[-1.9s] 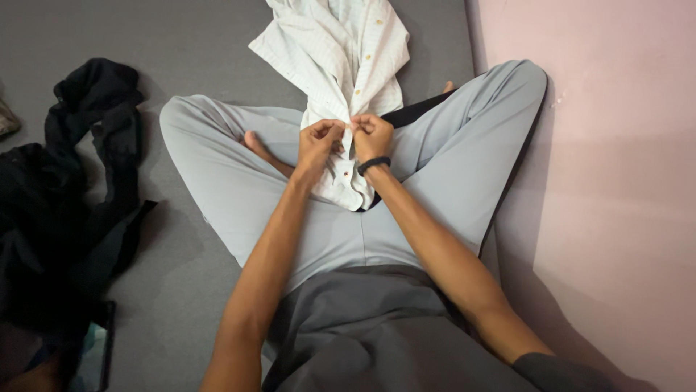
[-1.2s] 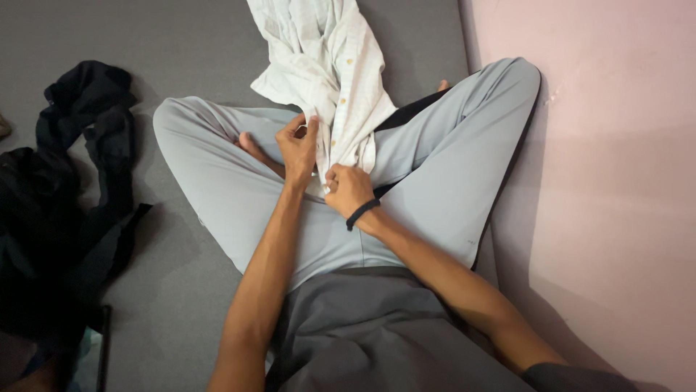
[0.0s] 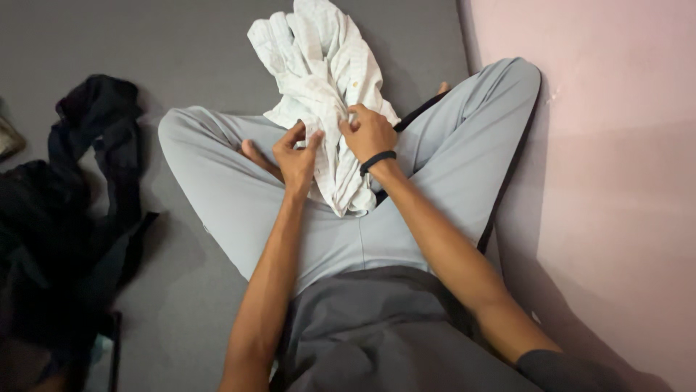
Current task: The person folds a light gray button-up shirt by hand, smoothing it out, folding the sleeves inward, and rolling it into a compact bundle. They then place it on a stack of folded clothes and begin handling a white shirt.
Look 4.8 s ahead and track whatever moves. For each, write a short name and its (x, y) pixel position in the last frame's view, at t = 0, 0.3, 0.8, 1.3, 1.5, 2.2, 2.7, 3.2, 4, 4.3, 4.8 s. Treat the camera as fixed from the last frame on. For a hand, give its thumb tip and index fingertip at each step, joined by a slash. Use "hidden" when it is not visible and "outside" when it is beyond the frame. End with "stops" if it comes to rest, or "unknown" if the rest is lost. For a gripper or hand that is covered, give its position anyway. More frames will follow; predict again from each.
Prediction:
left hand: (318, 132)/(308, 120) (316, 131)/(308, 123) (346, 122)/(342, 114) (346, 129)/(342, 127) (350, 134)/(341, 133) (346, 135)/(341, 138) (344, 135)/(340, 136) (345, 136)/(343, 138) stops
right hand: (341, 121)/(350, 117) (349, 130)/(353, 126) (355, 120)/(357, 114) (351, 126)/(354, 124) (354, 132)/(357, 129) (359, 126)/(361, 125) (350, 136)/(353, 133) stops

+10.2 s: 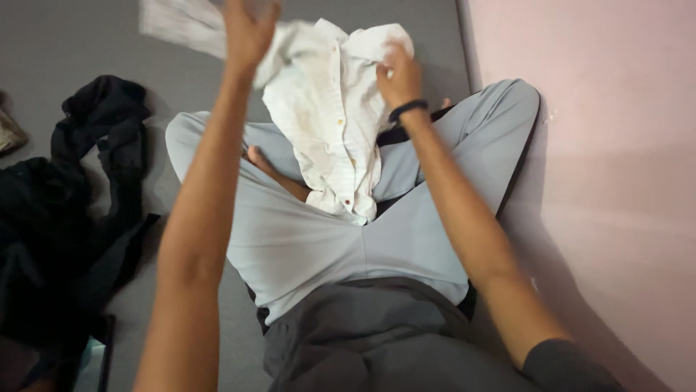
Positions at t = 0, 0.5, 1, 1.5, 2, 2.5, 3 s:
white button-up shirt: (329, 109) (327, 107) (337, 129) (330, 128) (333, 130) stops
left hand: (284, 17)/(267, 3) (343, 115)/(328, 104) (337, 114)/(330, 112) (330, 160)/(327, 155) (331, 137)/(315, 119) (326, 126)/(321, 130) (328, 113)/(326, 113)
right hand: (377, 63)/(385, 47) (342, 173)/(351, 169) (344, 242)/(355, 234) (382, 99)/(383, 111) (379, 136)/(383, 118) (371, 145)/(379, 128) (366, 110)/(373, 105)

